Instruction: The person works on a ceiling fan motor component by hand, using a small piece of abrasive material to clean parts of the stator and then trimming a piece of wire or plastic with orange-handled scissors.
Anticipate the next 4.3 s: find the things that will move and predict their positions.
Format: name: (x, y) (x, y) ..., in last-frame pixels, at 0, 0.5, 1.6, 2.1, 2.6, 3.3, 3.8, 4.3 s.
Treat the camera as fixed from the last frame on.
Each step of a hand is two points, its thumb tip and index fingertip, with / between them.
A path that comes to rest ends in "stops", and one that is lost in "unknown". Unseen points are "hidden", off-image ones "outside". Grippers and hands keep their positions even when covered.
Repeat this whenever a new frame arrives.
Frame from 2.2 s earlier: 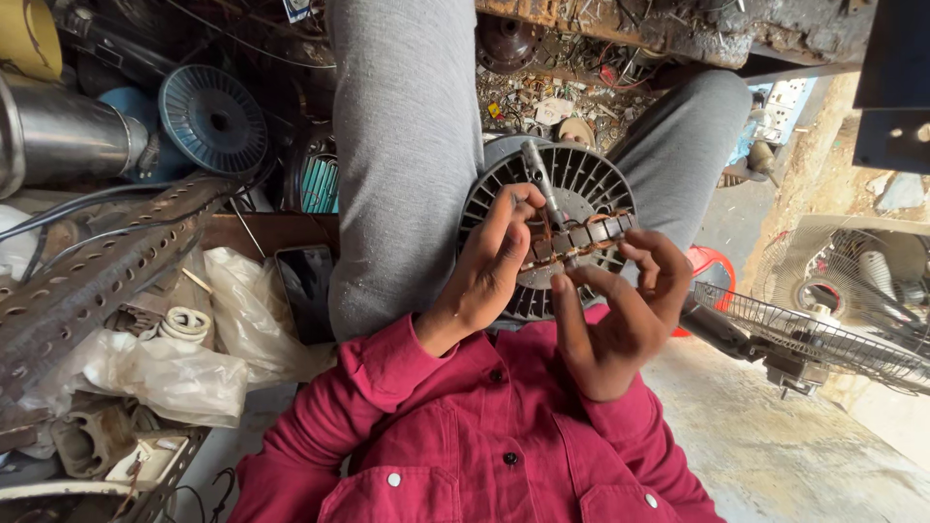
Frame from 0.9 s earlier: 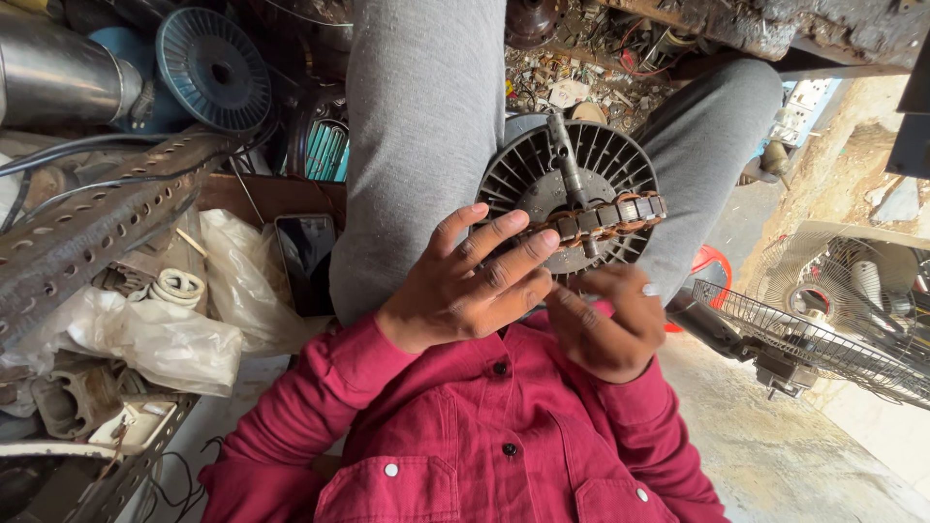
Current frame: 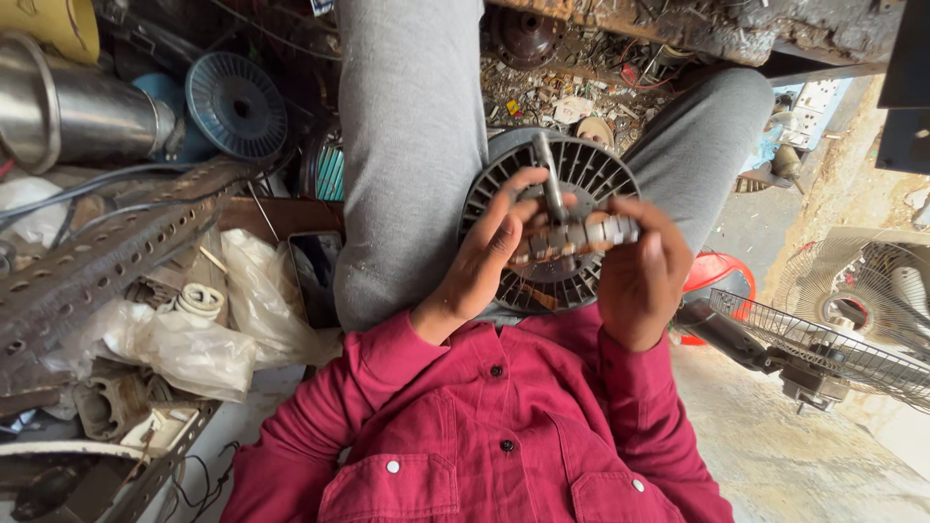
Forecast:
fan stator with copper windings and steel shaft: (570, 240) (590, 294) (568, 220) (568, 216) (563, 213) (566, 214) (569, 221) (573, 231)
left hand: (508, 221)/(545, 178) (585, 414)/(600, 264) (562, 270)/(579, 276) (554, 272)/(571, 249) (553, 270)/(577, 237) (553, 260)/(586, 228) (545, 264)/(590, 233) (558, 304)/(592, 234)
right hand: (656, 242)/(624, 207) (654, 320)/(642, 273) (589, 288)/(593, 261) (565, 284)/(572, 251) (564, 273)/(570, 249) (561, 262)/(569, 230) (564, 272)/(567, 243) (630, 262)/(630, 242)

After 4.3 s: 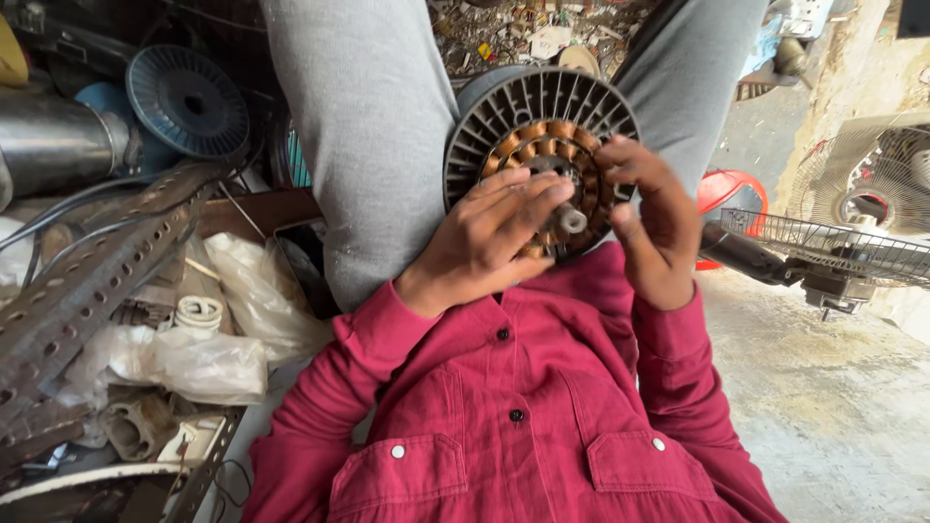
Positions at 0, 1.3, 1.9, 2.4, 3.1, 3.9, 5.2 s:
fan stator with copper windings and steel shaft: (545, 185) (567, 144) (577, 147) (579, 158) (572, 142) (565, 209) (544, 169)
left hand: (546, 261)/(568, 183) (539, 161)/(533, 115) (534, 165)/(525, 113) (539, 169)/(541, 138) (521, 169)/(518, 149) (523, 217)/(516, 182) (539, 170)/(529, 125)
right hand: (613, 208)/(612, 183) (565, 170)/(615, 110) (560, 195)/(616, 206) (701, 50)/(720, 32) outside (630, 153)/(584, 167) unknown

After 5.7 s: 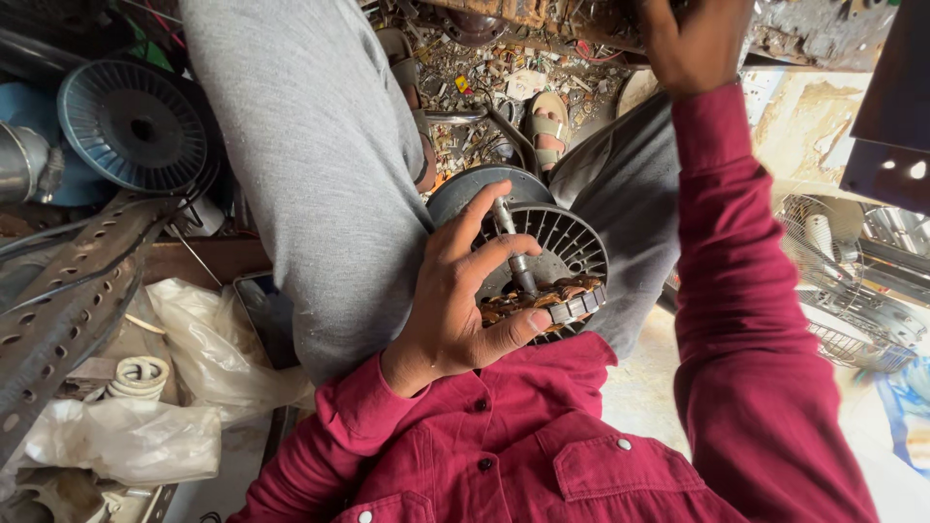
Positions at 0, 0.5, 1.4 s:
fan stator with copper windings and steel shaft: (542, 307) (547, 303) (567, 282)
left hand: (542, 320)/(533, 248) (539, 317)/(531, 250) (555, 297)/(535, 244)

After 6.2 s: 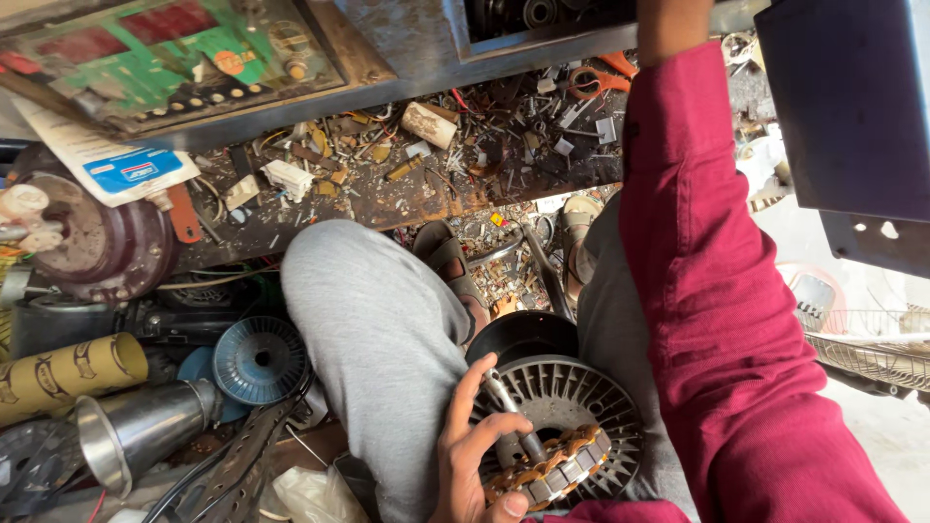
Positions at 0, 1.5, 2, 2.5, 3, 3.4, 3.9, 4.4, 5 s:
fan stator with copper windings and steel shaft: (546, 469) (577, 452) (566, 457) (567, 453) (559, 458) (551, 460) (548, 481) outside outside
left hand: (508, 486)/(508, 411) (533, 437)/(541, 435) (533, 431)/(532, 439) (520, 425)/(527, 434) (525, 424)/(521, 433) (515, 428)/(515, 434) (514, 439)/(514, 446) outside/(563, 511) outside/(513, 484)

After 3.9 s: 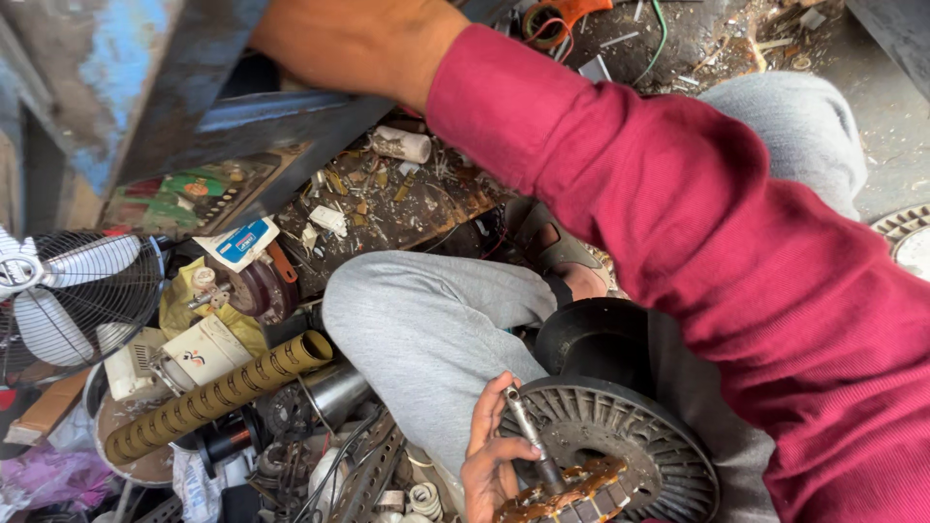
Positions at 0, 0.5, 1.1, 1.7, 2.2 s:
fan stator with copper windings and steel shaft: (568, 494) outside outside outside outside
left hand: (536, 448)/(534, 455) outside outside/(537, 489) outside/(547, 485) outside

